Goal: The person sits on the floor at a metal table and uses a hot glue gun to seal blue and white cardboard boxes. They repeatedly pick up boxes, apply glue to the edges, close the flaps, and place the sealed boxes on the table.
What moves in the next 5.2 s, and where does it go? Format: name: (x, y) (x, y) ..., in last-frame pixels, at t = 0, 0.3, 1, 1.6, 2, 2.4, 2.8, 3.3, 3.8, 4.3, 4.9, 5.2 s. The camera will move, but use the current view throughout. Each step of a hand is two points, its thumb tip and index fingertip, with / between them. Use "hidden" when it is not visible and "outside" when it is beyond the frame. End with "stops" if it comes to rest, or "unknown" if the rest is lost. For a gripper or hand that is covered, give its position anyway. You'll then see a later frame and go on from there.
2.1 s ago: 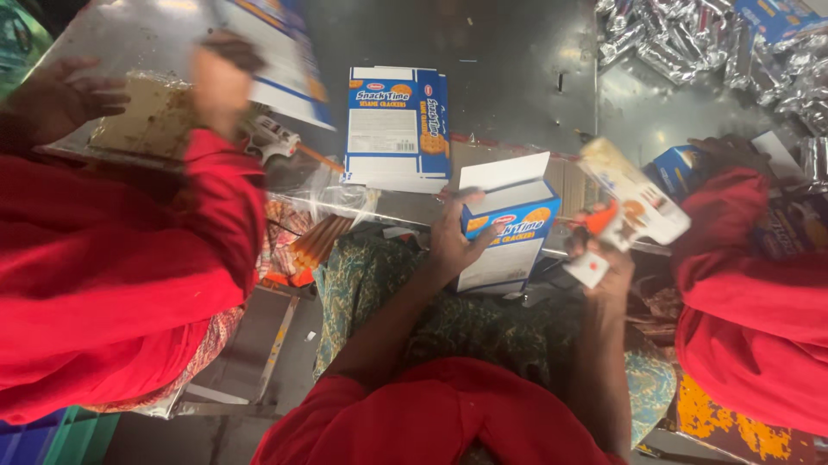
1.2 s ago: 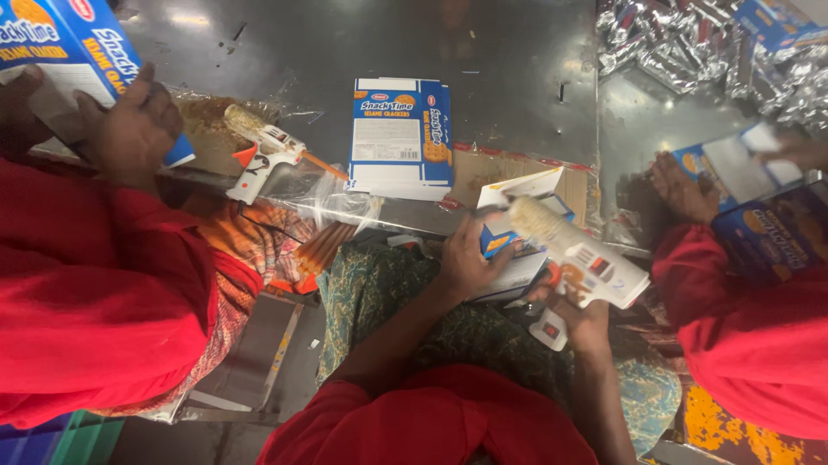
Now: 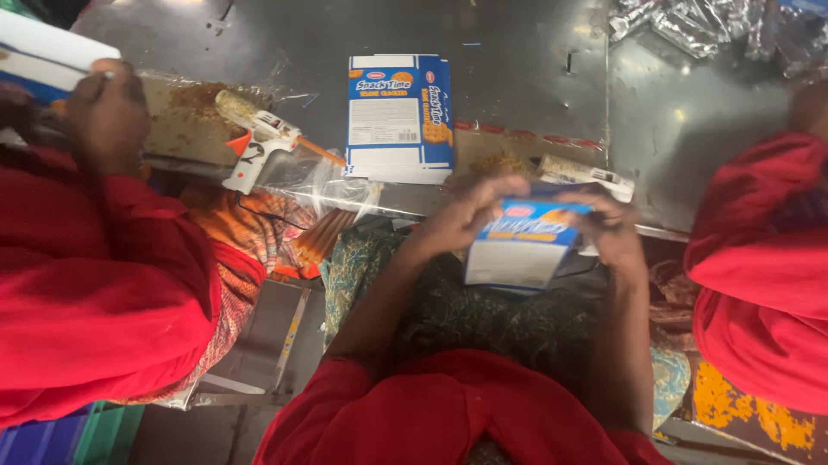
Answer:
white hot glue gun: (590, 181) (590, 181) (590, 181) (590, 181) (590, 181) (590, 181) (590, 181) (607, 201) (645, 207) (576, 249) (619, 237) (593, 196)
blue and white cracker box: (521, 242) (583, 189) (802, 2) (802, 2) (802, 2) (802, 2) (802, 2) hidden hidden hidden hidden hidden
blue and white cracker box: (399, 118) (399, 118) (396, 125) (511, 174) (519, 188) (509, 234) (526, 253) (516, 223) (513, 218) (515, 227) stops
left hand: (495, 205)/(507, 181) (450, 177)/(434, 136) (438, 179)/(443, 165) (475, 201)/(473, 195) (491, 186)/(450, 153) (480, 203)/(482, 191) (513, 240)/(510, 209) (507, 220)/(485, 192) (505, 221)/(481, 195) (524, 238)/(500, 204) (520, 233)/(495, 202) (501, 225)/(485, 204)
right hand: (579, 209)/(584, 192) (692, 183)/(682, 178) (544, 200)/(529, 200) (538, 216)/(557, 190) (523, 250)/(530, 222) (560, 226)/(566, 198) (582, 232)/(588, 218) (586, 231)/(586, 225) (606, 249)/(606, 214) (546, 277)/(559, 246) (581, 264)/(594, 239) (576, 204)/(582, 192)

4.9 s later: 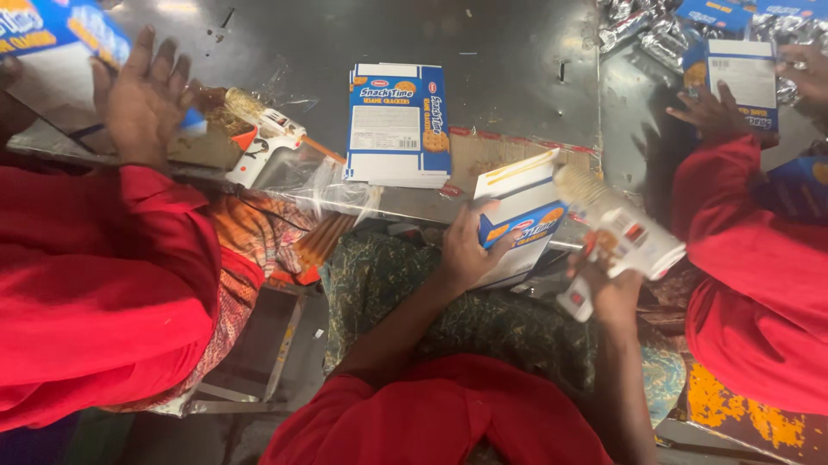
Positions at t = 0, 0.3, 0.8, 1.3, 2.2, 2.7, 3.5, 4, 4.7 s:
white hot glue gun: (621, 235) (593, 196) (604, 195) (604, 195) (604, 195) (604, 195) (604, 195) (604, 195) (583, 193)
blue and white cracker box: (520, 223) (517, 228) (516, 245) hidden hidden hidden hidden hidden hidden
blue and white cracker box: (399, 125) (399, 125) (399, 125) (400, 125) (510, 181) (535, 194) (526, 240) (528, 252) (506, 226)
left hand: (520, 235)/(494, 204) (501, 226)/(485, 206) (498, 225)/(492, 205) (448, 179)/(440, 143) (471, 203)/(473, 195) (502, 199)/(475, 164) (497, 226)/(495, 192) (520, 248)/(514, 216) (503, 226)/(479, 190)
right hand: (580, 264)/(592, 239) (573, 205)/(578, 193) (553, 230)/(553, 205) (698, 193)/(688, 182) (532, 220)/(558, 181) (528, 241)/(546, 211) (569, 235)/(578, 203) (587, 235)/(599, 217) (578, 221)/(569, 192)

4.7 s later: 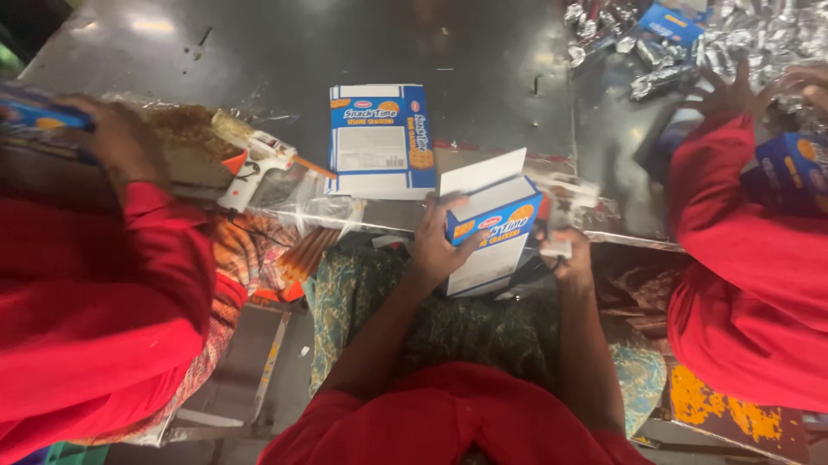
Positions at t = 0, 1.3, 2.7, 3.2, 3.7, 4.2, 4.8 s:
white hot glue gun: (564, 196) (568, 248) (547, 200) stops
long orange glue stick: hidden hidden hidden hidden hidden (628, 296) (615, 227)
left hand: (488, 230)/(465, 196) (499, 244)/(475, 209) (331, 208)/(328, 198) (309, 218)/(298, 215) (268, 238)/(264, 260) (469, 218)/(464, 205) (490, 240)/(485, 227)
right hand: (560, 225)/(550, 197) (538, 280)/(548, 259) (658, 197)/(651, 190) (574, 202)/(573, 186) (523, 218)/(526, 197) (557, 259)/(552, 249) (616, 234)/(610, 225)

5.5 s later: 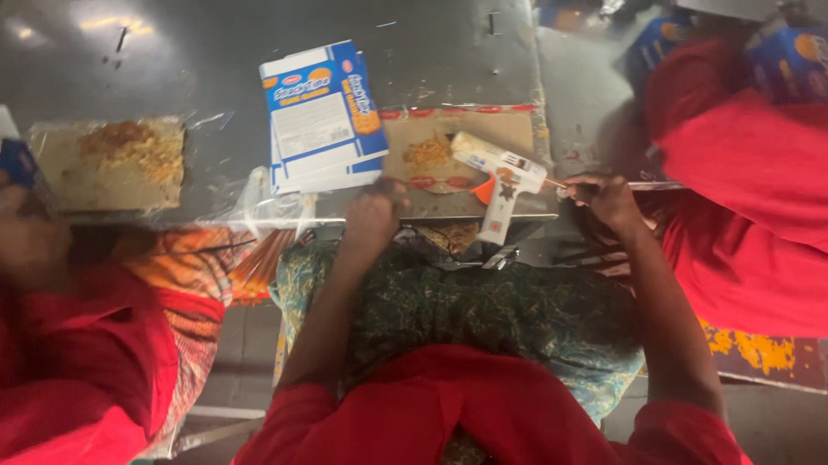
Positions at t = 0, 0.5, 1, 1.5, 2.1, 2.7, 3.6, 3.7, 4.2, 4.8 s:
white hot glue gun: (502, 172) (502, 172) (502, 172) (502, 172) (502, 172) (502, 172) (502, 172) (502, 172) (504, 176) (522, 211)
blue and white cracker box: (321, 114) (328, 125) (363, 192) (290, 213) (322, 247) (357, 204) (455, 238) (457, 240) (418, 209) (424, 216)
long orange glue stick: (589, 191) (594, 186) (591, 194) (591, 194) (591, 194) (591, 194) (591, 194) (591, 194) (591, 194) (648, 234)
left hand: (404, 203)/(396, 189) (359, 202)/(341, 172) (367, 242)/(379, 232) (384, 254)/(353, 215) (319, 296)/(267, 271) (372, 239)/(364, 221) (428, 227)/(412, 202) (446, 243)/(430, 202) (415, 205)/(381, 177) (427, 218)/(392, 186)
right hand: (575, 186)/(569, 176) (547, 176)/(545, 166) (443, 173)/(417, 170) (422, 193)/(422, 176) (349, 216)/(342, 188) (400, 238)/(432, 168) (515, 206)/(513, 193) (518, 212)/(523, 191) (525, 191)/(515, 182) (530, 251)/(522, 219)

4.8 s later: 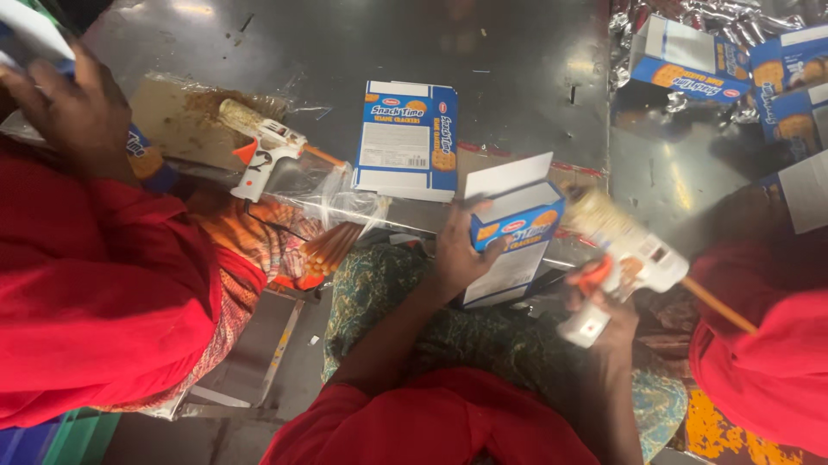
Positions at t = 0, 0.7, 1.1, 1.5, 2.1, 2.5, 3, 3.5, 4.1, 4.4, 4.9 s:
white hot glue gun: (626, 249) (602, 262) (619, 224) (585, 221) (608, 226) stops
blue and white cracker box: (511, 235) (517, 237) (522, 235) (514, 251) (629, 182) hidden hidden hidden hidden hidden hidden
blue and white cracker box: (406, 139) (406, 139) (406, 139) (406, 139) (406, 139) (413, 142) (520, 198) (542, 186) (546, 210) (513, 222) (528, 263)
long orange glue stick: (719, 306) (747, 371) (752, 299) (670, 237) (667, 240) (664, 242) (658, 239) stops
left hand: (510, 238)/(486, 202) (519, 254)/(500, 215) (514, 245)/(494, 209) (495, 237)/(467, 212) (455, 193)/(467, 161) (435, 199)/(443, 177) (507, 255)/(509, 244) (483, 220)/(488, 213) (502, 218)/(508, 215) (489, 203)/(468, 183) (504, 229)/(505, 222)
right hand: (596, 294)/(592, 264) (555, 285)/(576, 260) (585, 240)/(599, 225) (586, 224)/(593, 229) (624, 224)/(641, 204) (633, 232)/(639, 229) (574, 210)/(546, 211) (523, 239)/(573, 207) (529, 259)/(564, 232) (524, 279)/(526, 263) (574, 246)/(570, 239)

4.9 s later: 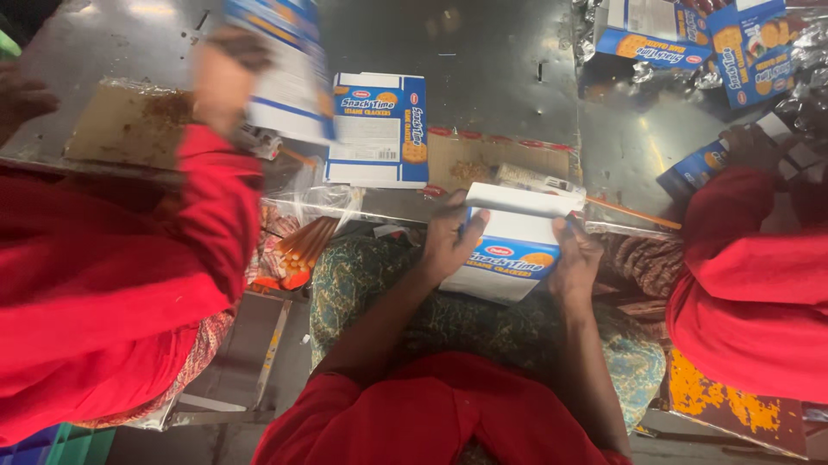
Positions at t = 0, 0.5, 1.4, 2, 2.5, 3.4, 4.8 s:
white hot glue gun: (543, 183) (543, 183) (590, 229) (592, 232) (598, 215) (552, 201) (552, 201)
blue and white cracker box: (511, 245) (479, 216) (485, 219) (500, 216) (505, 218) (493, 245) hidden
blue and white cracker box: (378, 129) (378, 129) (378, 129) (378, 129) (378, 129) (378, 129) (494, 171)
long orange glue stick: (633, 213) (633, 213) (735, 301) (723, 338) (728, 291) (633, 228) (633, 228)
left hand: (485, 214)/(485, 206) (478, 215)/(457, 188) (484, 222)/(460, 194) (499, 236)/(475, 206) (498, 236)/(476, 205) (474, 228)/(499, 221) (455, 208)/(454, 199)
right hand: (555, 225)/(551, 219) (579, 229)/(584, 219) (553, 278)/(556, 239) (547, 261)/(564, 238) (566, 239)/(580, 217) (530, 235)/(523, 220) (502, 223)/(550, 192)

